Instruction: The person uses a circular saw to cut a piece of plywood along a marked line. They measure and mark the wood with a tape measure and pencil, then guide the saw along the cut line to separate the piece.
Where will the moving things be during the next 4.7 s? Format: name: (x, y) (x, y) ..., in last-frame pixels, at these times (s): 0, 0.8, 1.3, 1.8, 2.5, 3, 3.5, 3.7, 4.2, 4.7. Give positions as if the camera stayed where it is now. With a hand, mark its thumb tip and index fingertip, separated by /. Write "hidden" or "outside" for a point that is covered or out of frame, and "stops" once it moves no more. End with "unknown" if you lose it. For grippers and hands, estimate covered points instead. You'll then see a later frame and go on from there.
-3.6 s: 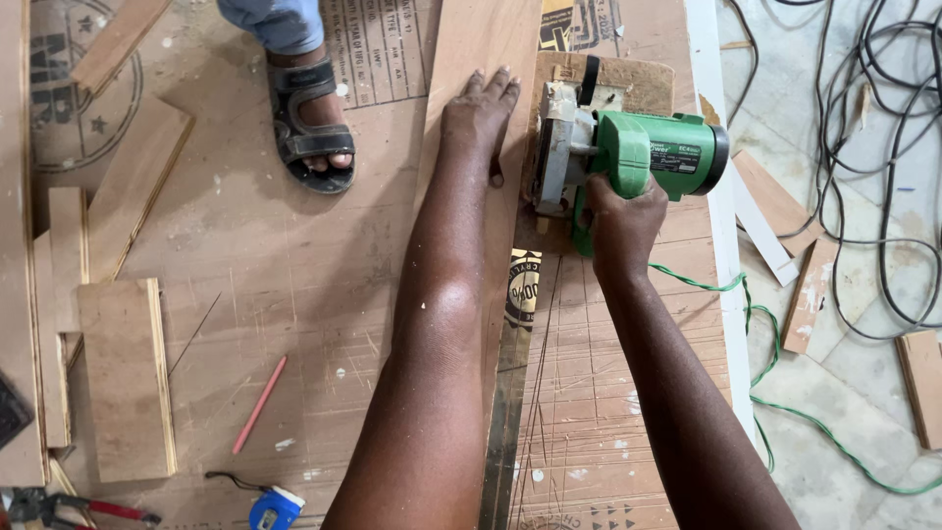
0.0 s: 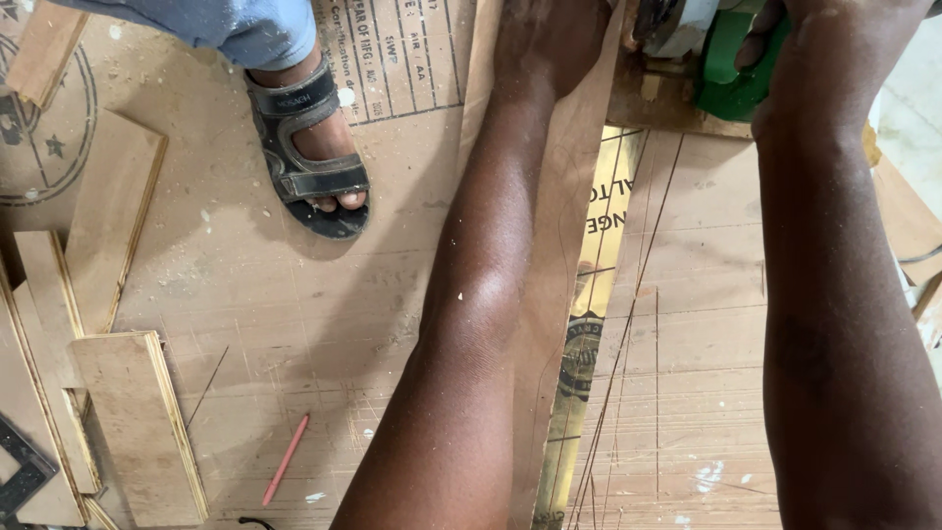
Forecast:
green circular saw: hidden (695, 16) (700, 1) outside hidden hidden hidden outside outside outside
long plywood plank with angled end: (556, 206) (553, 198) (550, 215) (553, 200) (561, 186) (554, 188) (559, 186) (553, 186) (550, 187) (524, 228)
left hand: (594, 10)/outside outside (598, 27)/outside (595, 29)/outside (604, 35)/outside (607, 33)/outside (605, 33)/outside (593, 38)/outside outside (546, 318)/(537, 268)

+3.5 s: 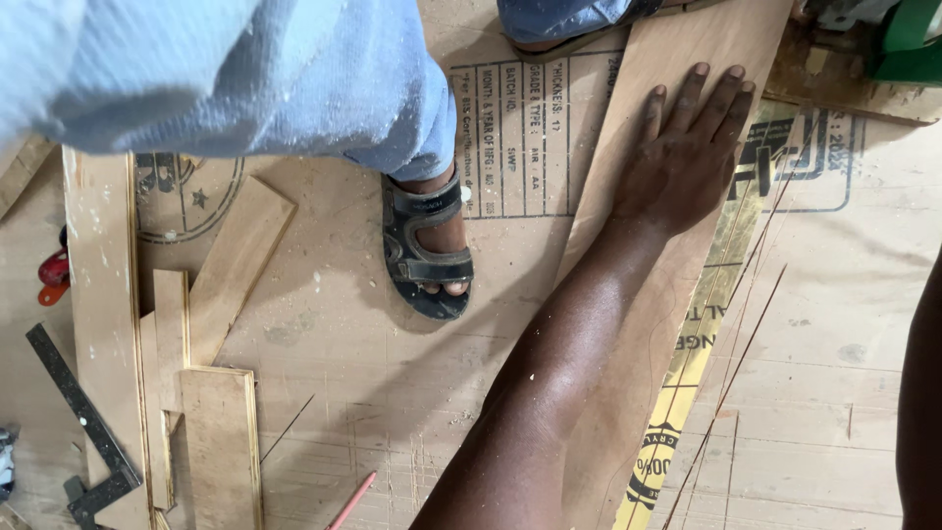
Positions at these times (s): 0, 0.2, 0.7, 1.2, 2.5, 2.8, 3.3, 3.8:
green circular saw: hidden (893, 26) outside outside outside outside outside outside
long plywood plank with angled end: (659, 280) (662, 292) (679, 315) outside outside outside outside outside
narrow gold laminate offcut strip: (698, 339) (698, 339) (698, 339) (698, 339) (698, 339) (698, 339) (678, 413) (711, 472)
left hand: (732, 146)/(743, 84) (720, 150)/(731, 89) (719, 108)/(745, 59) (627, 410)/(629, 361) outside outside outside outside

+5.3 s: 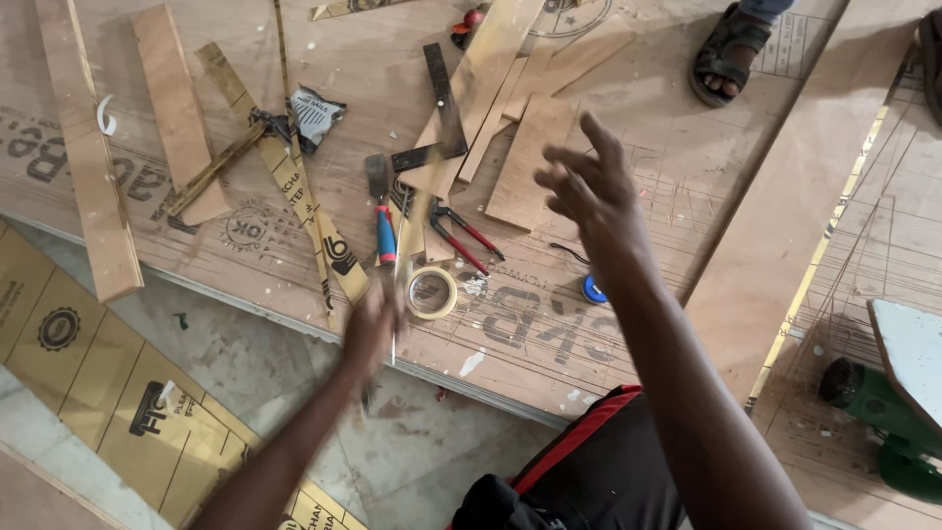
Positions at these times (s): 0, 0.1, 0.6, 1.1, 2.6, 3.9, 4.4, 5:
long plywood plank with angled end: (795, 191) (795, 191) (795, 191) (843, 297) (716, 316) stops
narrow gold laminate offcut strip: (442, 155) (383, 101) (424, 76) (493, 145) stops
wide gold laminate strip: (835, 224) (835, 224) (835, 224) (849, 316) (857, 346) (812, 348) (824, 337) (860, 308)
blue tape measure: (593, 289) (593, 289) (593, 289) (593, 289) (735, 376) (755, 318) (618, 250) (571, 257)
left hand: (392, 290)/(398, 295) (359, 176)/(356, 174) (438, 171)/(431, 152) (718, 384)/(707, 337) (716, 392)/(730, 345) (751, 317)/(751, 315) (612, 249)/(610, 246) (565, 245)/(563, 230)
right hand: (567, 172)/(587, 129) (592, 209)/(603, 172) (740, 357)/(746, 347) (746, 443)/(778, 439) (749, 465)/(795, 453) (768, 415)/(809, 407) (749, 418)/(793, 404) (776, 423)/(798, 406)

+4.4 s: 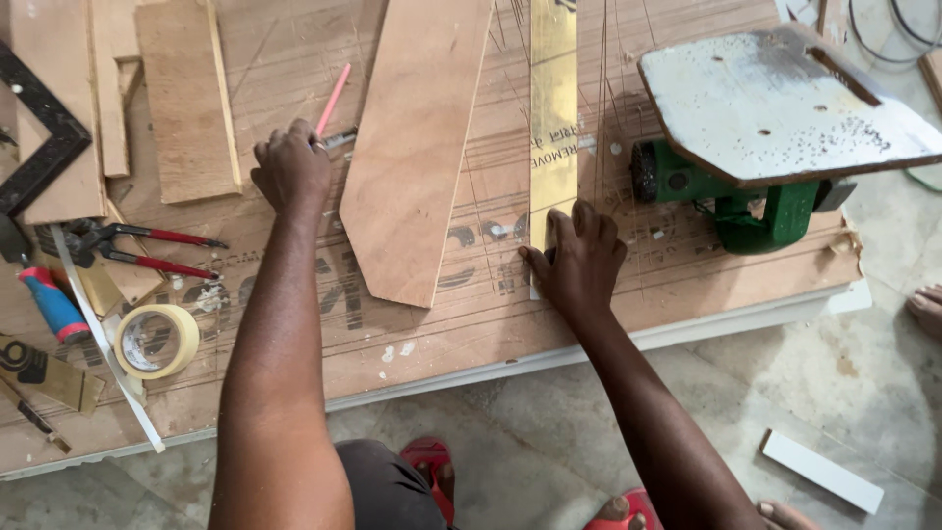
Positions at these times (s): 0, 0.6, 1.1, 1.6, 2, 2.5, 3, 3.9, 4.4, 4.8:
wide gold laminate strip: (553, 132) (567, 82) (572, 67) (579, 136) (588, 154) (584, 160) (574, 146) (585, 174) stops
blue tape measure: (309, 147) (252, 186) (464, 193) (552, 233) (561, 225) (534, 219) (287, 161) (301, 170) (545, 249) (550, 223)
pink pencil: (333, 99) (333, 99) (333, 99) (333, 99) (333, 99) (333, 99) (333, 99) (329, 106) (575, 244) (663, 256)
left hand: (317, 146)/(315, 143) (247, 173)/(238, 155) (476, 183)/(482, 177) (562, 222)/(567, 223) (572, 218)/(570, 221) (547, 211)/(544, 210) (290, 149)/(280, 137) (326, 160)/(324, 163) (558, 242)/(551, 244) (553, 221)/(558, 226)
right hand: (527, 256)/(557, 219) (546, 249)/(559, 220) (562, 249)/(574, 217) (618, 239)/(624, 218) (617, 235)/(621, 218) (618, 214)/(620, 211) (598, 219)/(601, 211) (592, 208)/(594, 192) (596, 242)/(592, 231) (647, 244)/(656, 238)

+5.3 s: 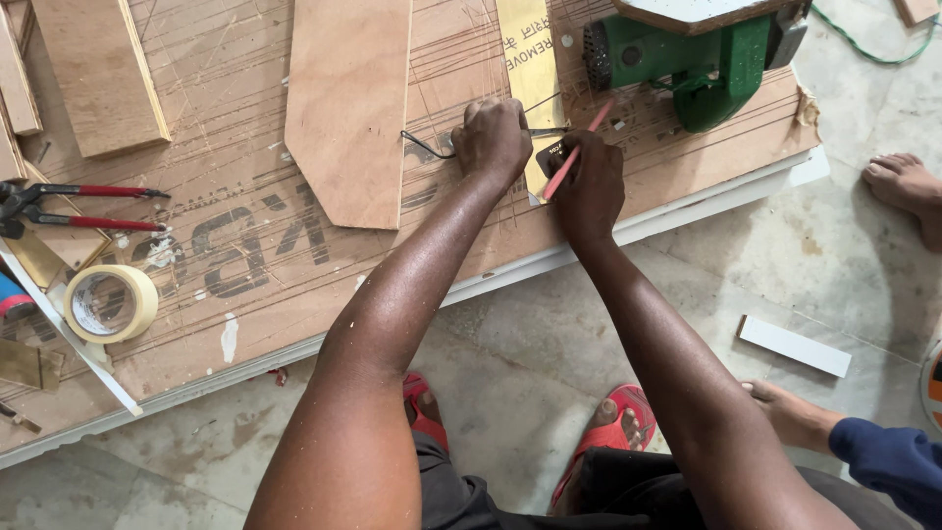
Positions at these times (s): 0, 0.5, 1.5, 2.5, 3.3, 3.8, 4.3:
wide gold laminate strip: (531, 74) (532, 81) (530, 104) (530, 95) stops
pink pencil: (577, 150) (569, 147) (565, 150) (598, 147) (591, 141) stops
left hand: (507, 127)/(517, 131) (507, 128)/(517, 129) (482, 133)/(490, 129) (494, 131)/(489, 122) (495, 126)/(498, 124) stops
right hand: (552, 160)/(570, 139) (547, 161)/(562, 139) (555, 163)/(560, 144) (584, 139)/(575, 132) (551, 138)/(552, 138) stops

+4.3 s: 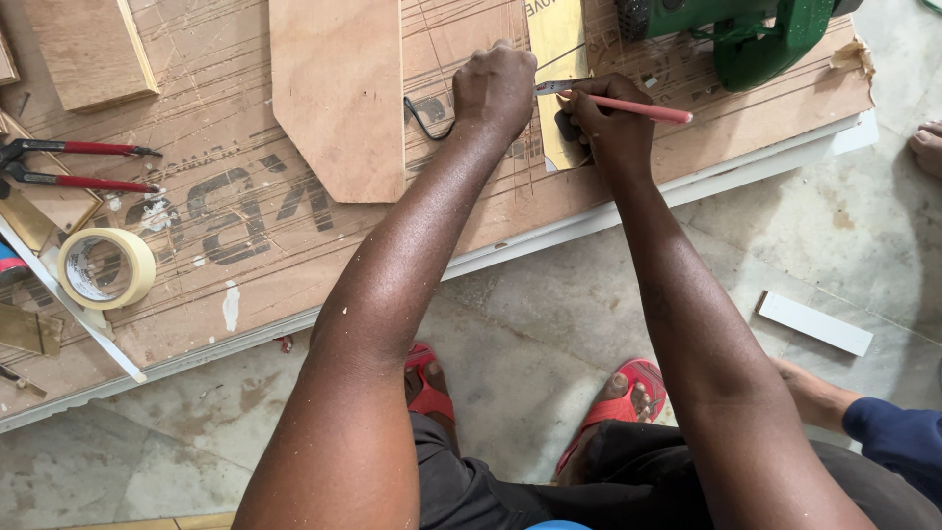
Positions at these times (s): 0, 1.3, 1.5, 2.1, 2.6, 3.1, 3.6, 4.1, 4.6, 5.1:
wide gold laminate strip: (558, 53) (558, 53) (558, 53) (558, 53) (558, 53) (558, 53) (558, 53) (558, 53) outside outside
blue tape measure: (521, 90) (519, 90) (518, 90) (519, 89) (511, 98) (510, 100) (508, 93) (525, 19) hidden hidden
pink pencil: (624, 105) (624, 107) (628, 109) (628, 108) (627, 106) (625, 108) (629, 129) (559, 31) outside outside
left hand: (510, 80)/(513, 73) (511, 79)/(511, 72) (510, 80)/(510, 72) (510, 81)/(508, 71) (508, 83)/(506, 71) (508, 86)/(509, 72) (522, 46)/(518, 46) outside/(445, 3) outside outside
right hand: (574, 95)/(576, 99) (574, 98)/(576, 100) (575, 97)/(577, 99) (575, 97)/(576, 98) (577, 96)/(576, 96) (571, 96)/(573, 99) (599, 80)/(597, 72) (526, 7)/outside outside outside

